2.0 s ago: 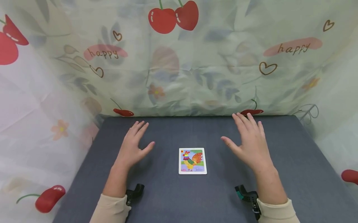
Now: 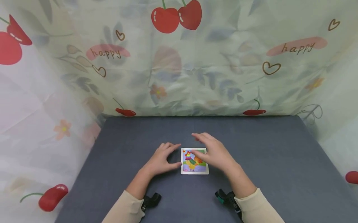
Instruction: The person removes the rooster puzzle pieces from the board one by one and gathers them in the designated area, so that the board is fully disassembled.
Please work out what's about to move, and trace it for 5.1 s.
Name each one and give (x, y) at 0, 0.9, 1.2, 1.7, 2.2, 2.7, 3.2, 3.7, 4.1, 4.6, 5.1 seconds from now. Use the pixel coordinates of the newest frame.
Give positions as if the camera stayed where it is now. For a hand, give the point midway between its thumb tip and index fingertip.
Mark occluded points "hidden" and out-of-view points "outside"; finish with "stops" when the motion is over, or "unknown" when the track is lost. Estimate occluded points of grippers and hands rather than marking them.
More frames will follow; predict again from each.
right hand: (191, 143) (185, 151) stops

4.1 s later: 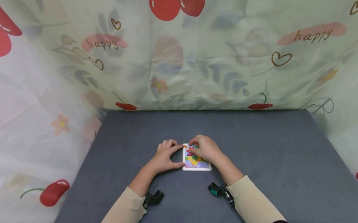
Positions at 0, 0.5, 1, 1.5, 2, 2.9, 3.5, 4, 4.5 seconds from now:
rooster head corner puzzle piece: (188, 149) (188, 149) (188, 149) (187, 149) (188, 148) (189, 147) (199, 143) (208, 138) (218, 137)
right hand: (189, 148) (187, 148) (188, 147) (188, 147) (188, 147) (189, 145) (199, 142) (209, 137) (218, 136)

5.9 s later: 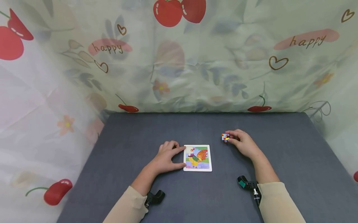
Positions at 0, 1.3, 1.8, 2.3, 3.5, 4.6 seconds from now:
right hand: (225, 135) (234, 127) (221, 131) (201, 141) (192, 150) (194, 149)

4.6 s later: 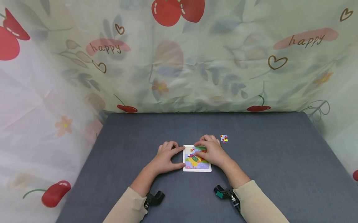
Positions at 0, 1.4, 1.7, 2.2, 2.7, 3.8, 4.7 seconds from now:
blue sky edge puzzle piece: (197, 149) (196, 151) (196, 151) (197, 150) (198, 145) (225, 129) (245, 129)
right hand: (194, 149) (196, 149) (195, 149) (195, 149) (197, 145) (225, 129) (242, 127)

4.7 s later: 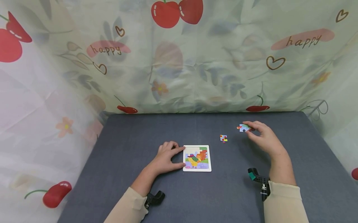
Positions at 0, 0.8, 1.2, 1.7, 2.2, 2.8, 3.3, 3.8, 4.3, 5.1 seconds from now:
blue sky edge puzzle piece: (244, 128) (240, 135) (236, 138) stops
right hand: (242, 127) (239, 133) (235, 135) (236, 134) (238, 129) (236, 125) (225, 130) (210, 139) (202, 146) (199, 151)

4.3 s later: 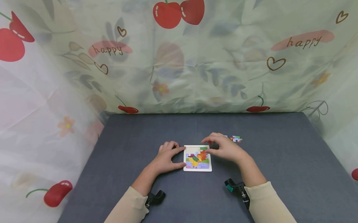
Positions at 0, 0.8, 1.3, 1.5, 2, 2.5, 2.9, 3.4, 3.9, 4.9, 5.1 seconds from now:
green and orange tail puzzle piece: (204, 151) (204, 151) (205, 151) (205, 151) (205, 151) (205, 150) (205, 150) (206, 150) (212, 140) (241, 128) (247, 128)
right hand: (203, 146) (200, 152) (200, 152) (201, 153) (200, 152) (201, 149) (201, 149) (204, 148) (210, 139) (239, 126) (245, 126)

